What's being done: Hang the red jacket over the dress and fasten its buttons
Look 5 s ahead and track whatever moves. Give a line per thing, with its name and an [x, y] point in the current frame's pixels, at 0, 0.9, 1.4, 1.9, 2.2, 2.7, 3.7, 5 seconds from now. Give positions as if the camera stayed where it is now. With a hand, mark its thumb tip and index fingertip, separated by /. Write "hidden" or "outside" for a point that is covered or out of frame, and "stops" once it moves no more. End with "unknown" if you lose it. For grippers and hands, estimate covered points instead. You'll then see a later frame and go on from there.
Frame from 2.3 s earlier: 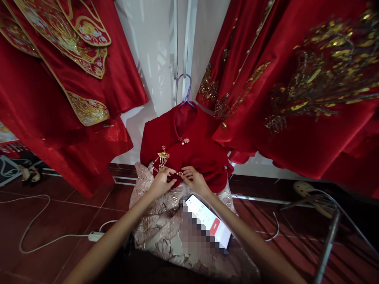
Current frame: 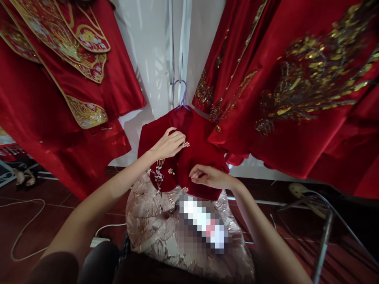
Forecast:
red velvet jacket: [184, 154] [184, 154] [187, 132] [184, 134] [146, 170] [147, 176] stops
pale pink brocade dress: [173, 224] [173, 224] [173, 224] [176, 199] [177, 199] [176, 200] [176, 205] [176, 203]
left hand: [184, 147]/[186, 146] [180, 141]/[185, 143] [155, 130]/[153, 111] unknown
right hand: [194, 180]/[191, 177] [190, 134]/[191, 129] [190, 130]/[201, 131] [221, 121]/[223, 130] [222, 121]/[220, 123] [220, 123]/[218, 123] [234, 134]/[233, 133] [242, 133]/[241, 133]

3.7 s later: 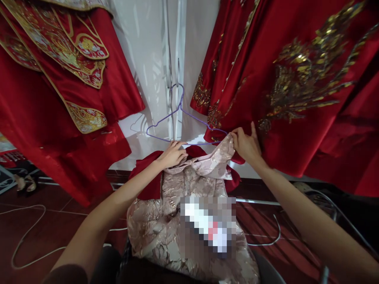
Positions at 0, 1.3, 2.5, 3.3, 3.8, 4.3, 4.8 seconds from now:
red velvet jacket: [149, 180] [149, 180] [149, 180] [145, 177] [145, 160] [149, 157] [158, 150]
pale pink brocade dress: [176, 208] [176, 207] [175, 205] [174, 203] [175, 204] [172, 222] [172, 222]
left hand: [187, 156]/[186, 157] [183, 157]/[185, 159] [141, 140]/[144, 143] [140, 164]/[138, 162] [159, 113]/[158, 115] [164, 127]/[161, 128] unknown
right hand: [232, 135]/[232, 134] [241, 135]/[240, 135] [217, 119]/[219, 118] [215, 121]/[217, 121] [211, 126]/[213, 127] [198, 133]/[204, 136] unknown

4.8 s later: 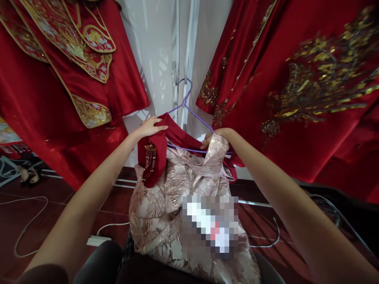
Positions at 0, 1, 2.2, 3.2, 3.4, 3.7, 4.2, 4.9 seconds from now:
red velvet jacket: [166, 148] [186, 136] [189, 153] stops

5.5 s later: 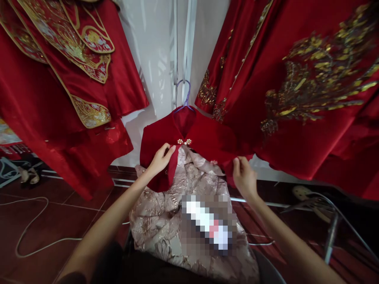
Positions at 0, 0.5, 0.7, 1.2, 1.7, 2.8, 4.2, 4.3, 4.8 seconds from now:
red velvet jacket: [187, 142] [187, 145] [187, 148] stops
left hand: [175, 148]/[173, 153] [176, 146]/[186, 154] [182, 152]/[188, 165] [175, 162]/[170, 156] [170, 164]/[169, 161] [164, 155]/[163, 153] [170, 175]/[169, 173] [170, 176]/[169, 173] [168, 179]/[168, 178]
right hand: [234, 162]/[231, 160] [219, 156]/[216, 154] [206, 175]/[200, 169] [184, 165]/[181, 162] [174, 165]/[176, 160] [167, 154]/[168, 150] [181, 179]/[183, 177] [180, 180]/[182, 178] [176, 186]/[177, 182]

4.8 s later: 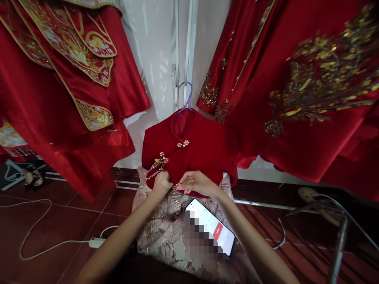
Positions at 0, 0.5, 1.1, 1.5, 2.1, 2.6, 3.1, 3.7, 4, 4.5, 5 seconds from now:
left hand: [171, 181]/[171, 181] [172, 176]/[171, 172] [171, 178]/[171, 176] [169, 178]/[170, 175] [171, 181]/[174, 177] [172, 180]/[173, 179] [171, 179]/[172, 179] [172, 179]/[173, 178] [174, 178]/[174, 176] [174, 177]/[173, 176] [177, 178]/[175, 178]
right hand: [179, 189]/[181, 185] [174, 172]/[175, 172] [176, 176]/[175, 174] [186, 175]/[184, 172] [183, 177]/[178, 175] [181, 179]/[176, 176] [181, 179]/[177, 175] [181, 180]/[177, 175] [181, 181]/[178, 175] stops

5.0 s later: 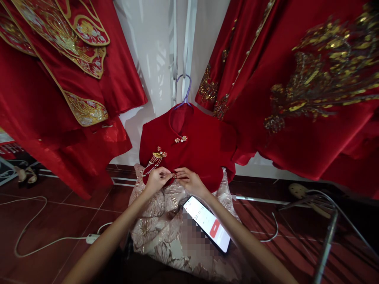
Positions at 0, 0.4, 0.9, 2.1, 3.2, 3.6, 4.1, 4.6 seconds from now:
red velvet jacket: [187, 148] [187, 148] [186, 148] [192, 136] [143, 180] [141, 178] stops
pale pink brocade dress: [175, 220] [175, 220] [175, 220] [175, 220] [175, 220] [182, 200] [179, 205] [182, 210]
left hand: [174, 176]/[172, 176] [163, 154]/[165, 156] [177, 147]/[176, 147] [160, 136]/[155, 113] unknown
right hand: [177, 181]/[176, 172] [183, 175]/[183, 167] [187, 177]/[189, 173] [183, 131]/[206, 129] [239, 116]/[232, 126] [231, 122]/[228, 123] [243, 140]/[241, 140] [236, 143]/[232, 143]

